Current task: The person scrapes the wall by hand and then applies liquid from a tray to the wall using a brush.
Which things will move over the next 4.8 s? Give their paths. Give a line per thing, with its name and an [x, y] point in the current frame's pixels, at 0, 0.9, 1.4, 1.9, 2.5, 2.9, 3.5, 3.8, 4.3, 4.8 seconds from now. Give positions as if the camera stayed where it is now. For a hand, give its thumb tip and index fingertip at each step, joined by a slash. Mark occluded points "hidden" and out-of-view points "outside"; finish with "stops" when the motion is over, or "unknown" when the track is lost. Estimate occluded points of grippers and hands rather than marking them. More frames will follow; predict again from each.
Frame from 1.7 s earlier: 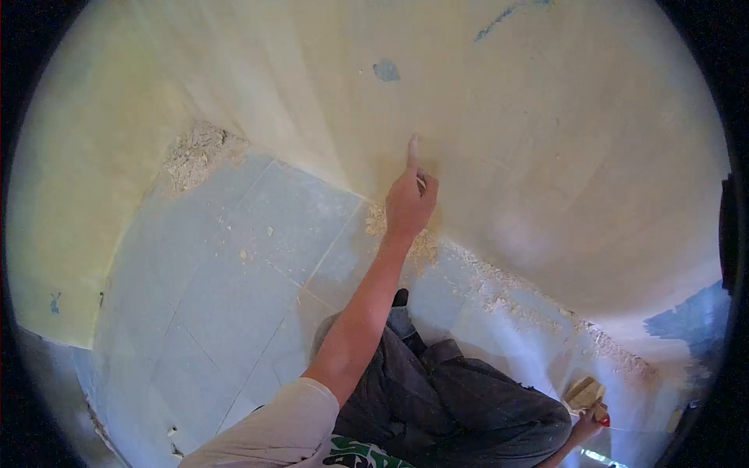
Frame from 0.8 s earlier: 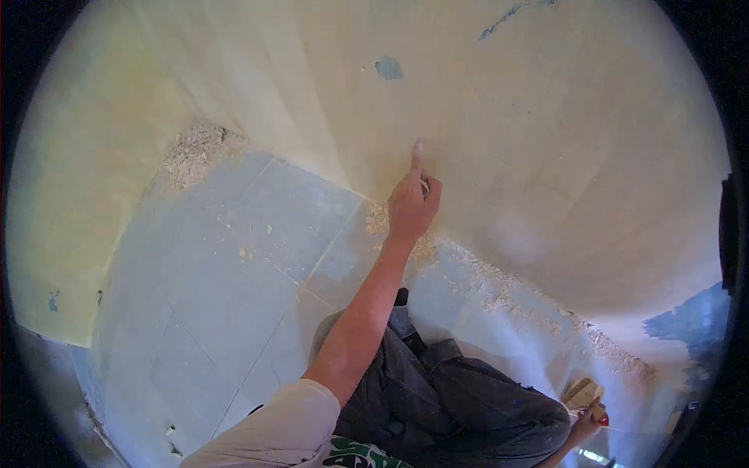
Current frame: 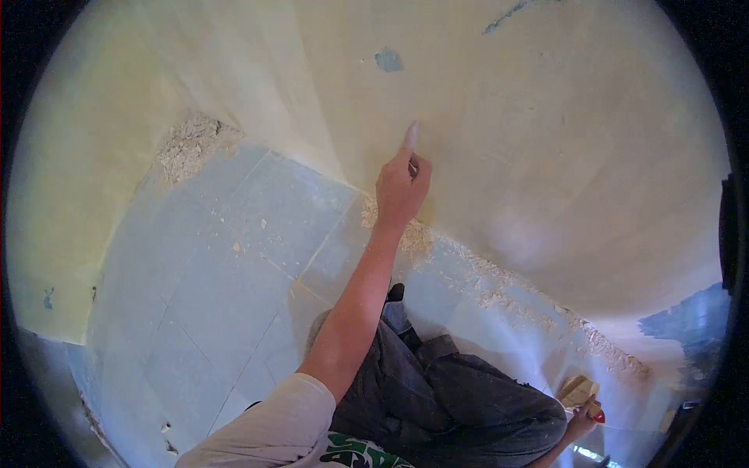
wide paintbrush with red-tipped handle: [584, 398] [585, 399] [584, 399] [602, 404] [593, 402] [599, 407] [593, 412] [592, 410] [585, 414] [572, 425]
left hand: [422, 163]/[413, 125] [430, 188]/[424, 188] [425, 233]/[429, 228] [439, 259]/[431, 251] [439, 259]/[435, 249] [442, 259]/[436, 249] [444, 260]/[437, 249] [444, 261]/[437, 250] [440, 261]/[435, 251] [417, 283]/[412, 275]
right hand: [581, 408]/[600, 398] [591, 396]/[588, 400] [593, 398]/[589, 403] [611, 399]/[608, 405] [601, 395]/[596, 404] [610, 404]/[606, 410] [601, 413]/[600, 414] [597, 412]/[597, 412] [595, 419]/[593, 419] [577, 442]/[574, 435]

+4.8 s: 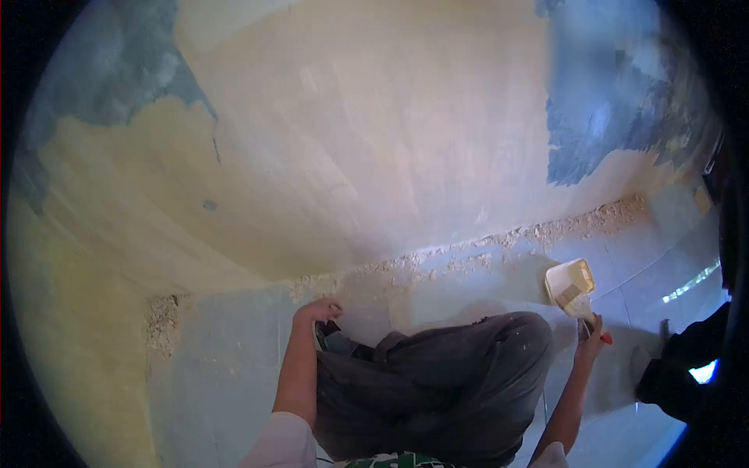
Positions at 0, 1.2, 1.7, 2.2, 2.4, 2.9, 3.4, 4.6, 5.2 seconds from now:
wide paintbrush with red-tipped handle: [580, 309] [576, 306] [583, 281] [439, 194] [201, 186] [68, 188] [76, 199] [98, 214] [185, 283]
left hand: [343, 313]/[341, 310] [350, 316]/[349, 313] [275, 309]/[276, 294] [239, 423]/[235, 419] [237, 438]/[227, 439] stops
right hand: [600, 316]/[594, 313] [581, 323]/[579, 313] [578, 301]/[598, 296] [463, 206]/[455, 196] [199, 173]/[203, 174] [62, 194]/[62, 176] [72, 203]/[70, 189] [102, 212]/[98, 214] [192, 283]/[188, 284]

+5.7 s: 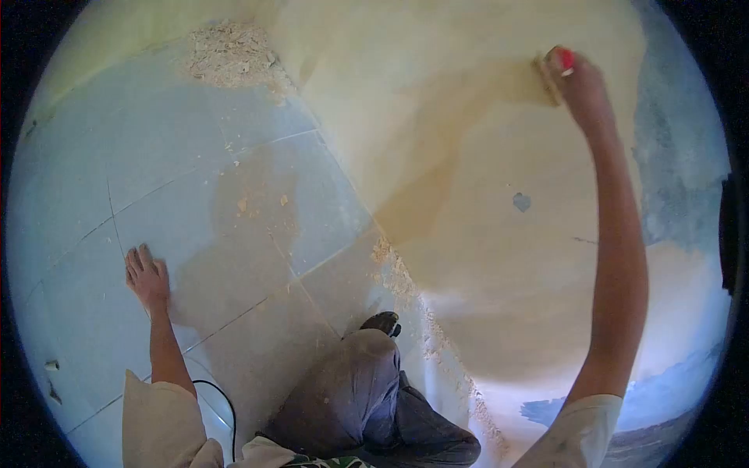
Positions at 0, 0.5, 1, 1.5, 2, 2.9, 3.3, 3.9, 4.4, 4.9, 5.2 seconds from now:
wide paintbrush with red-tipped handle: [554, 73] [476, 117] [370, 178] [468, 120] [432, 139] [373, 182] [457, 123] [359, 192] [358, 193] [423, 166] [378, 189]
right hand: [550, 61]/[558, 54] [473, 136]/[462, 120] [371, 187]/[371, 182] [461, 117]/[471, 115] [433, 155]/[423, 139] [371, 186]/[374, 181] [450, 113]/[465, 114] [361, 203]/[357, 194] [360, 202]/[359, 193] [418, 169]/[419, 162] [376, 189]/[379, 184]

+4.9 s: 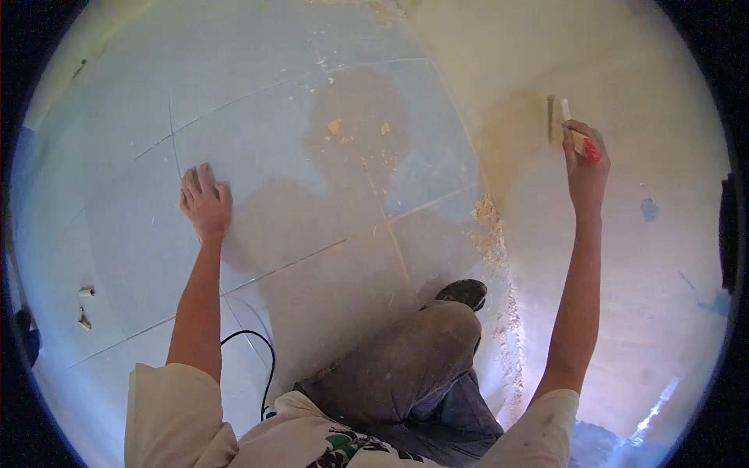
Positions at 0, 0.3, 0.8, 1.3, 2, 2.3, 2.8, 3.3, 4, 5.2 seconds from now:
wide paintbrush with red-tipped handle: [570, 131] [504, 141] [483, 143] [618, 113] [591, 186] [538, 337] [561, 396] [676, 261] [682, 388] [583, 381]
left hand: [216, 185]/[202, 165] [217, 184]/[204, 164] [216, 184]/[203, 164] [214, 184]/[201, 165] [214, 185]/[200, 165] [214, 186]/[200, 167] [400, 212]/[397, 203] [512, 334]/[511, 327] [510, 330]/[511, 322] [507, 360]/[511, 356]
right hand: [564, 134]/[567, 125] [503, 141]/[505, 135] [482, 141]/[483, 136] [620, 117]/[620, 105] [585, 211]/[582, 192] [531, 353]/[533, 344] [562, 401]/[564, 398] [672, 267]/[680, 262] [675, 399]/[679, 400] [580, 404]/[580, 389]

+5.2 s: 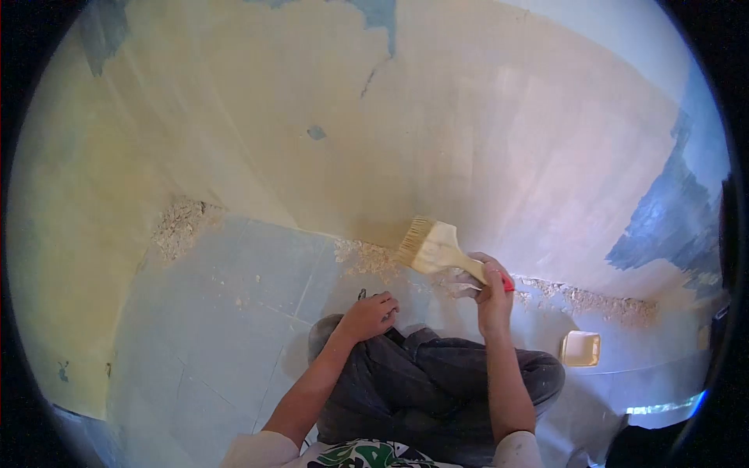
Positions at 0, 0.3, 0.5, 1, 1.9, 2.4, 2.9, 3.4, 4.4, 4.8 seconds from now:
wide paintbrush with red-tipped handle: [447, 253] [421, 148] [414, 126] [439, 167] [538, 91] [534, 205] [596, 169] [646, 192] [666, 80] [426, 158]
right hand: [488, 263]/[473, 255] [431, 208]/[436, 181] [406, 179]/[420, 154] [454, 213]/[455, 192] [581, 114]/[570, 97] [552, 246]/[553, 230] [620, 192]/[615, 176] [666, 225]/[663, 213] [661, 91]/[663, 84] [427, 217]/[424, 200]

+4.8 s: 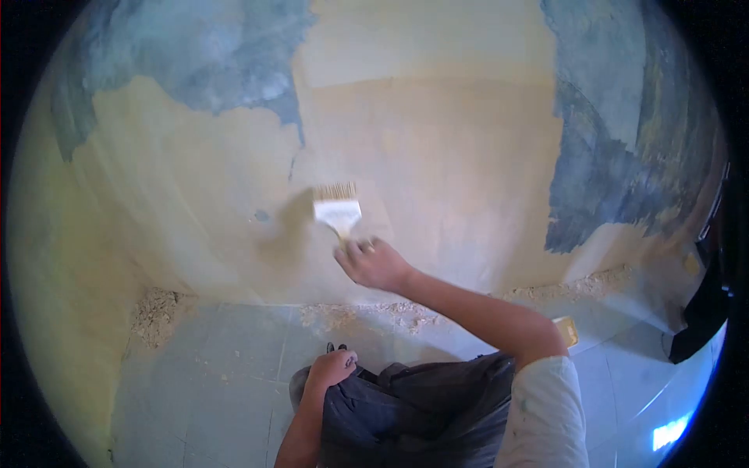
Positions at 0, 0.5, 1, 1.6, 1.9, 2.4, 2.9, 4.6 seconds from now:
wide paintbrush with red-tipped handle: [339, 218] [522, 292] [580, 320] [567, 324] [567, 324] [584, 326] [572, 349] [562, 351]
right hand: [351, 261]/[345, 249] [544, 298]/[536, 296] [595, 309]/[591, 319] [574, 309]/[575, 320] [575, 309]/[574, 321] [609, 333]/[601, 336] [581, 372]/[579, 363] [556, 373]/[559, 376]

